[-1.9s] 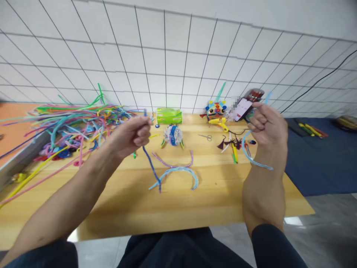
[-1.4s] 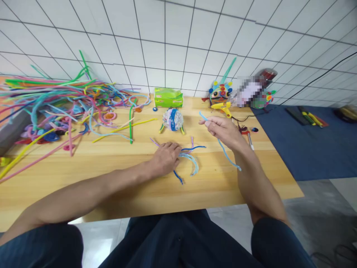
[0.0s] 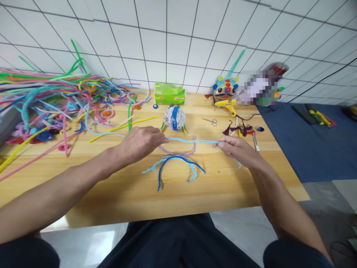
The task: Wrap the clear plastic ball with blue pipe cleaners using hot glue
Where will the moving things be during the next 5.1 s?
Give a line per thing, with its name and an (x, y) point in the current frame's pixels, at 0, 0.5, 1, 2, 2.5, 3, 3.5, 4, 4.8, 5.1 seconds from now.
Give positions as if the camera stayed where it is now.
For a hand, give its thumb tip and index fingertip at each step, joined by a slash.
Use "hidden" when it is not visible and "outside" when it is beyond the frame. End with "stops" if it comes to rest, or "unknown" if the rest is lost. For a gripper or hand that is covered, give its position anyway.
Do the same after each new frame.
dark blue pipe cleaner: (175, 156) (175, 156) (175, 156) (199, 138) (192, 134) (185, 119) (179, 103) (182, 114) (183, 118) (184, 122)
light blue pipe cleaner: (201, 141) (191, 129) (188, 145) (194, 139) stops
left hand: (166, 139)/(158, 144) (155, 121)/(152, 130) (153, 139)/(151, 147) (173, 155)/(177, 147) (212, 132)/(208, 132) (197, 119)/(195, 121) (197, 95)/(186, 106) (200, 102)/(189, 111) (199, 106)/(189, 115) (200, 105)/(195, 117)
right hand: (217, 143)/(215, 148) (221, 143)/(218, 146) (217, 151)/(218, 156) (223, 141)/(224, 146) (216, 132)/(216, 138) (212, 118)/(212, 124) (224, 80)/(214, 94) (229, 78)/(218, 96) (224, 81)/(208, 90) (209, 90)/(202, 105)

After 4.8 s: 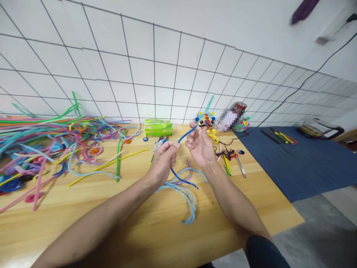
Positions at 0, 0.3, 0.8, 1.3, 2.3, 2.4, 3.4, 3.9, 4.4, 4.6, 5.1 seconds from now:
dark blue pipe cleaner: (170, 155) (172, 158) (179, 159) (180, 157) (186, 153) (187, 150) (189, 144) (190, 143) (193, 135) (193, 132) (204, 127)
left hand: (183, 143)/(176, 149) (184, 143)/(182, 151) (189, 148)/(186, 157) (188, 147)/(185, 154) (191, 152)/(190, 157) (191, 151)/(189, 157) (190, 151)/(189, 157) (189, 150)/(190, 157) (190, 150)/(187, 156) (192, 153)/(190, 158) (192, 153)/(191, 159)
right hand: (200, 124)/(190, 128) (190, 131)/(186, 140) (192, 128)/(188, 140) (189, 132)/(187, 142) (195, 129)/(190, 139) (193, 131)/(189, 140) (184, 139)/(181, 148) (188, 135)/(184, 147) (190, 134)/(187, 143) (186, 136)/(186, 146) (189, 133)/(187, 144)

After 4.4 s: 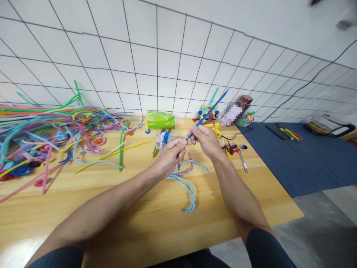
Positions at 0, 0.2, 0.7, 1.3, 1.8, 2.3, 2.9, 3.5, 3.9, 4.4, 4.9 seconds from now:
dark blue pipe cleaner: (196, 127) (196, 123) (207, 118) (215, 110) (203, 118) (202, 120) (215, 101) (205, 113) (209, 108) (197, 115) (181, 135)
left hand: (192, 141)/(189, 148) (194, 144)/(192, 150) (195, 144)/(193, 151) (194, 144)/(194, 150) (195, 147)/(191, 152) (194, 144)/(190, 150) (191, 141)/(192, 148) (194, 143)/(195, 152) (197, 150)/(193, 155) (193, 151)/(192, 159) (165, 120)/(156, 131)
right hand: (193, 125)/(189, 135) (189, 126)/(188, 138) (192, 124)/(190, 136) (198, 120)/(195, 133) (192, 124)/(190, 135) (191, 128)/(190, 136) (189, 128)/(189, 137) (194, 122)/(193, 135) (194, 120)/(193, 133) (188, 126)/(190, 138) (189, 131)/(189, 137)

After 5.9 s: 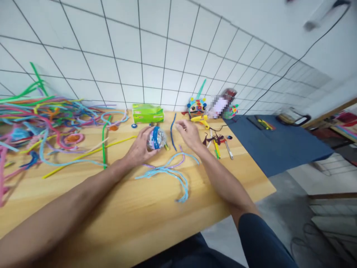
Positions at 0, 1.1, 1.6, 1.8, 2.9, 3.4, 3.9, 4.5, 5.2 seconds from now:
clear plastic ball with blue stripe: (157, 138) (157, 135) (152, 122) (152, 122) (154, 130) stops
yellow hot glue gun: (200, 119) (200, 118) (199, 117) (199, 117) (199, 117) (201, 118) (196, 122) (187, 128) (185, 134)
left hand: (159, 147)/(154, 126) (163, 148)/(155, 123) (164, 160)/(164, 122) (165, 144)/(167, 131) (160, 145)/(155, 124) stops
right hand: (177, 123)/(176, 124) (202, 124)/(207, 120) (156, 147)/(161, 153) (164, 134)/(162, 138) (199, 117)/(201, 117) (202, 126)/(208, 119) unknown

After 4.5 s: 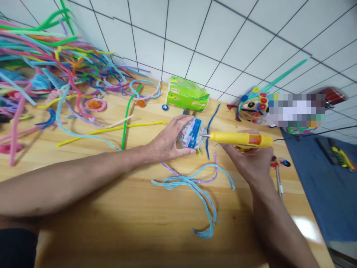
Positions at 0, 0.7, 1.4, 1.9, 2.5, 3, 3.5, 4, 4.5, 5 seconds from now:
yellow hot glue gun: (240, 139) (233, 145) (234, 145) (232, 145) stops

